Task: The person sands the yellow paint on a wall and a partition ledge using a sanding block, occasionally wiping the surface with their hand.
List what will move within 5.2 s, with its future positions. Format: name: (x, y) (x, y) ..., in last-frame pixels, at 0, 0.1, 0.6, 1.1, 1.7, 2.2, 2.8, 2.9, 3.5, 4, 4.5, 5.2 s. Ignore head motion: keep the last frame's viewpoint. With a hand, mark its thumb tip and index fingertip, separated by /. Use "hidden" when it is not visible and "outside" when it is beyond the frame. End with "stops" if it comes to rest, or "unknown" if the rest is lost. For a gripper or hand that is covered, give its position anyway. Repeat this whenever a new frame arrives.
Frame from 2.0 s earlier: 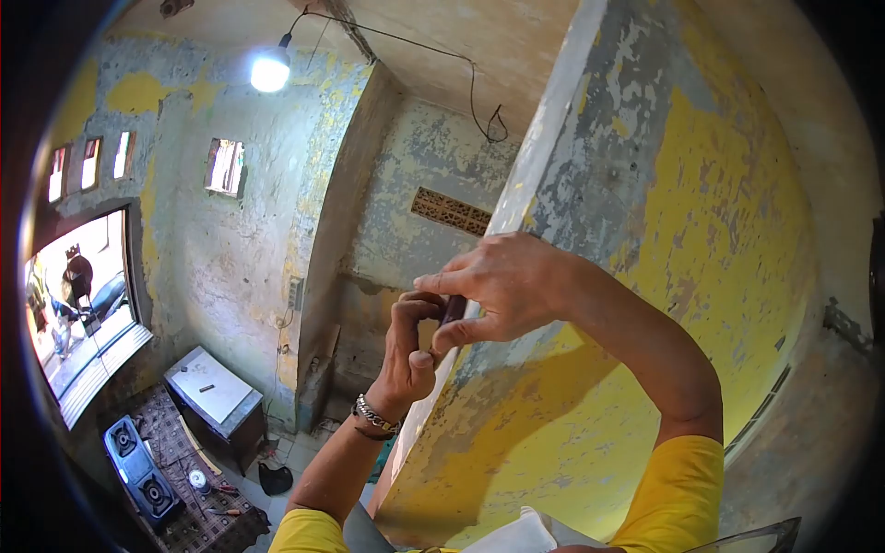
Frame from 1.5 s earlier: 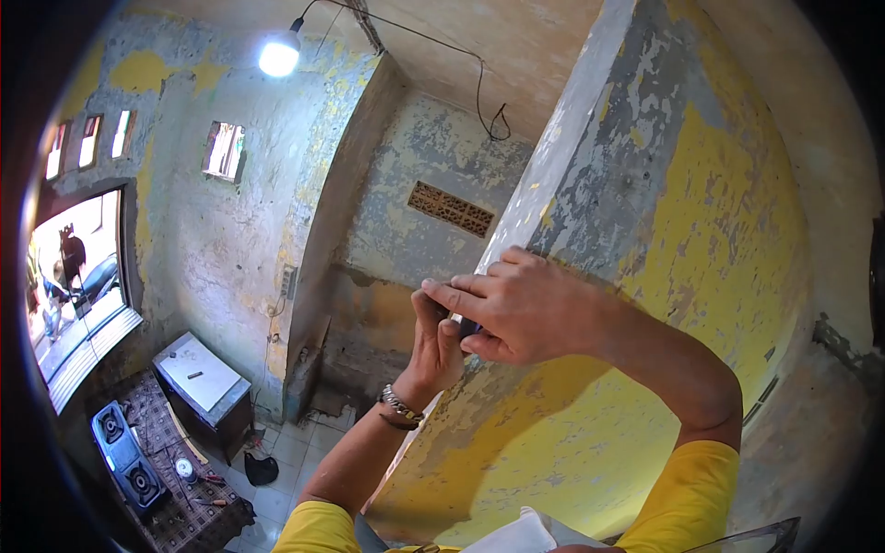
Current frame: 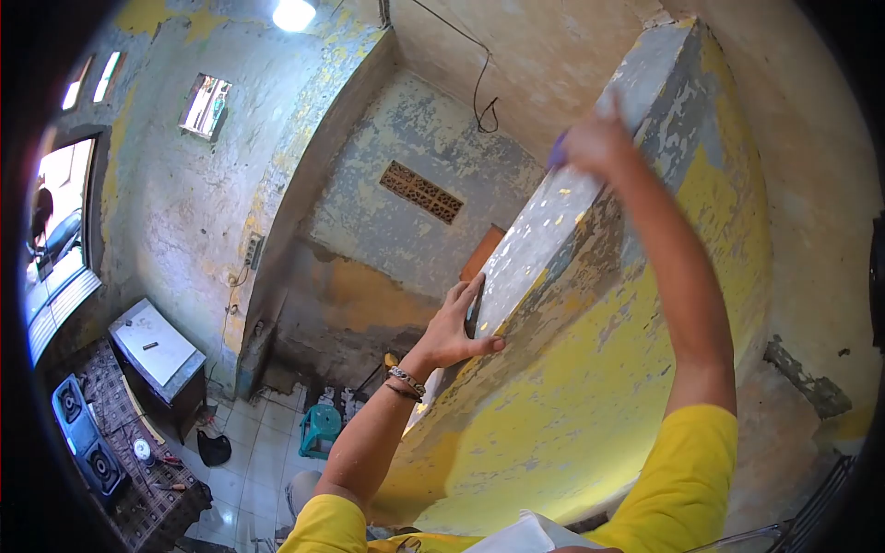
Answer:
purple sanding block (folded sandpaper): (559, 152) (600, 102) (628, 80) (596, 135) (590, 125) (606, 90) (550, 176) (590, 127) (645, 61) (608, 84) (607, 82) (631, 69)
right hand: (568, 168)/(575, 157) (597, 111)/(611, 101) (624, 87)/(635, 78) (594, 149)/(601, 143) (593, 134)/(603, 130) (605, 97)/(618, 84) (560, 179)/(575, 163) (591, 138)/(605, 125) (640, 75)/(654, 63) (610, 93)/(626, 85) (615, 84)/(626, 77) (631, 71)/(646, 64)

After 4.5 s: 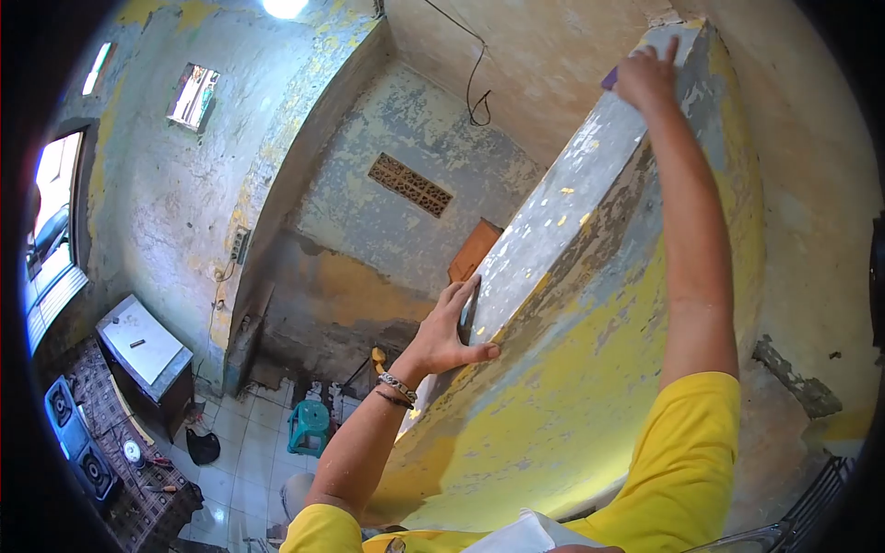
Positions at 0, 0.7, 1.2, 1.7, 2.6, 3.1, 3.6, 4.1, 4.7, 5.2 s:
purple sanding block (folded sandpaper): (613, 79) (638, 67) (645, 85) (526, 253) (457, 352) (477, 470) (495, 463) (489, 467) (513, 475) (503, 481)
left hand: (498, 355)/(473, 280) (498, 351)/(471, 277) (495, 356)/(473, 281) (486, 348)/(466, 275) (358, 299)/(364, 284) (496, 388)/(477, 324) (482, 374)/(485, 328) (468, 366)/(461, 330) (455, 356)/(436, 318) (446, 352)/(429, 318)
right hand: (621, 81)/(632, 75) (638, 69)/(654, 63) (643, 92)/(650, 88) (532, 269)/(537, 255) (467, 364)/(474, 349) (504, 475)/(474, 457) (532, 457)/(489, 454) (523, 464)/(486, 458) (538, 484)/(505, 468) (526, 490)/(492, 474)

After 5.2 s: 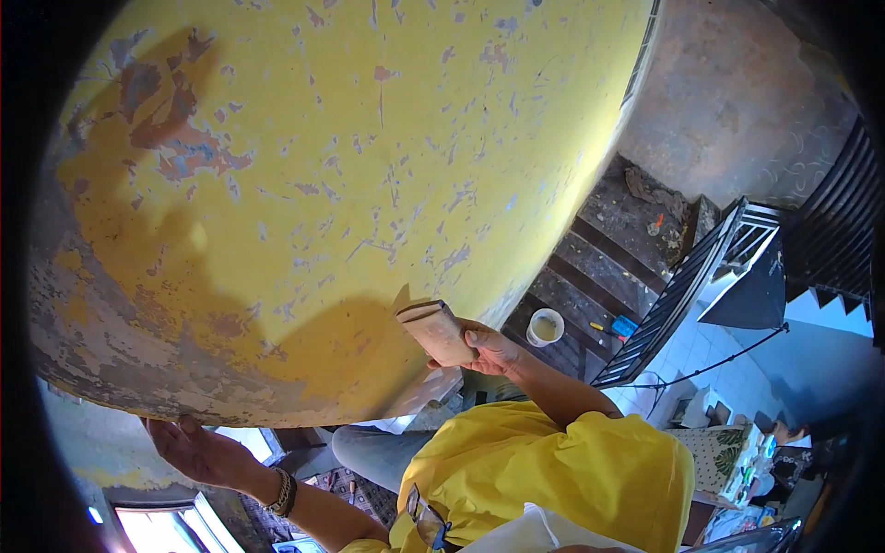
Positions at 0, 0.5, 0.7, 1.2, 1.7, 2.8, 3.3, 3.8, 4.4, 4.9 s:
purple sanding block (folded sandpaper): (437, 333) (432, 331) (434, 331) (433, 333) (424, 336) (367, 402) (354, 451) (274, 431) hidden hidden
left hand: (174, 417)/(144, 406) (172, 414)/(143, 405) (169, 417)/(142, 408) (177, 418)/(145, 399) (241, 415)/(215, 392) (321, 443)/(265, 426) (352, 497)/(317, 433) (300, 447)/(270, 423) unknown
right hand: (470, 334)/(426, 321) (466, 332)/(424, 320) (467, 333)/(424, 320) (468, 327)/(424, 324) (460, 327)/(411, 333) (377, 382)/(354, 398) (349, 397)/(341, 439) (372, 421)/(352, 417) (323, 276)/(299, 219) (298, 341)/(260, 323)

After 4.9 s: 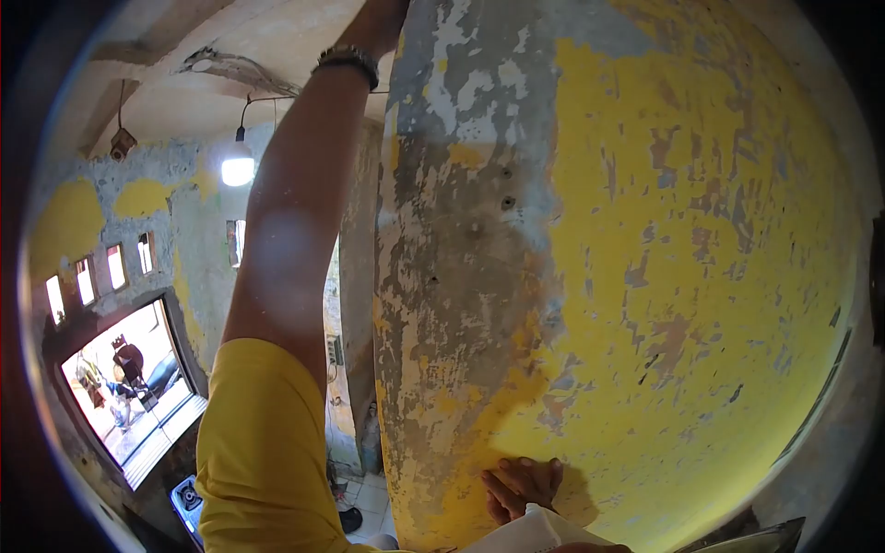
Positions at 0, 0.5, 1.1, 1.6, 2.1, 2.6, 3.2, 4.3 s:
purple sanding block (folded sandpaper): hidden hidden outside outside hidden hidden (424, 21) (427, 41)
left hand: outside outside outside outside outside (404, 16)/(432, 31) outside outside/(450, 4)
right hand: (489, 497)/(483, 475) (481, 497)/(477, 479) (476, 486)/(473, 472) (471, 490)/(467, 476) (471, 489)/(466, 476) (464, 498)/(460, 482) (462, 487)/(460, 469) (460, 491)/(456, 474)

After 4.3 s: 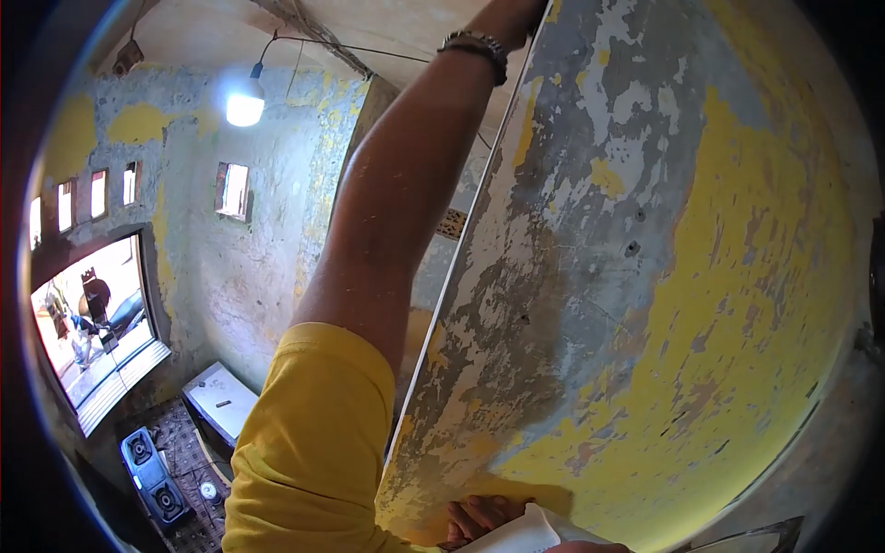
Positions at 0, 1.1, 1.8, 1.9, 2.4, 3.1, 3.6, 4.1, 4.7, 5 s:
purple sanding block (folded sandpaper): (536, 17) hidden hidden hidden hidden (415, 339) (403, 274) (418, 359) (378, 464) (371, 495)
left hand: outside outside (536, 26)/outside (528, 62)/(527, 21) (497, 143)/(506, 78) (402, 368)/(421, 307) (410, 325)/(422, 274) (415, 371)/(430, 286) (369, 489)/(375, 458) (364, 517)/(367, 489)

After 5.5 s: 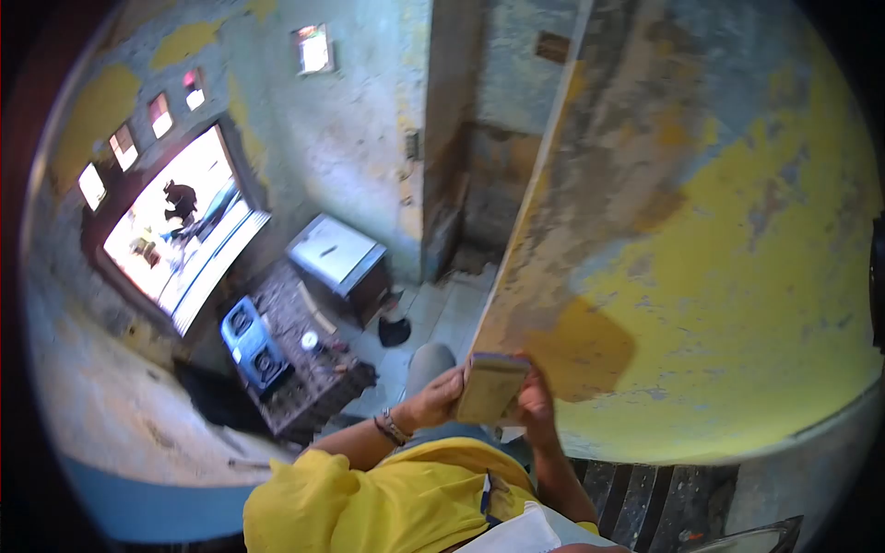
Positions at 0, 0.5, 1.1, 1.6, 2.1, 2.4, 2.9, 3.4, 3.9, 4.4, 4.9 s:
purple sanding block (folded sandpaper): (491, 388) (639, 384) hidden hidden hidden hidden hidden hidden hidden (680, 207) (711, 236)
left hand: (457, 376)/(494, 366) (519, 310)/(531, 314) (544, 116)/(568, 119) (560, 218)/(561, 106) (564, 215)/(562, 97) (566, 214)/(565, 97) (568, 208)/(558, 107) (565, 205)/(568, 115) (558, 206)/(560, 123) (503, 181)/(524, 145) (505, 171)/(537, 148)
right hand: (521, 403)/(522, 356) (648, 391)/(662, 372) unknown

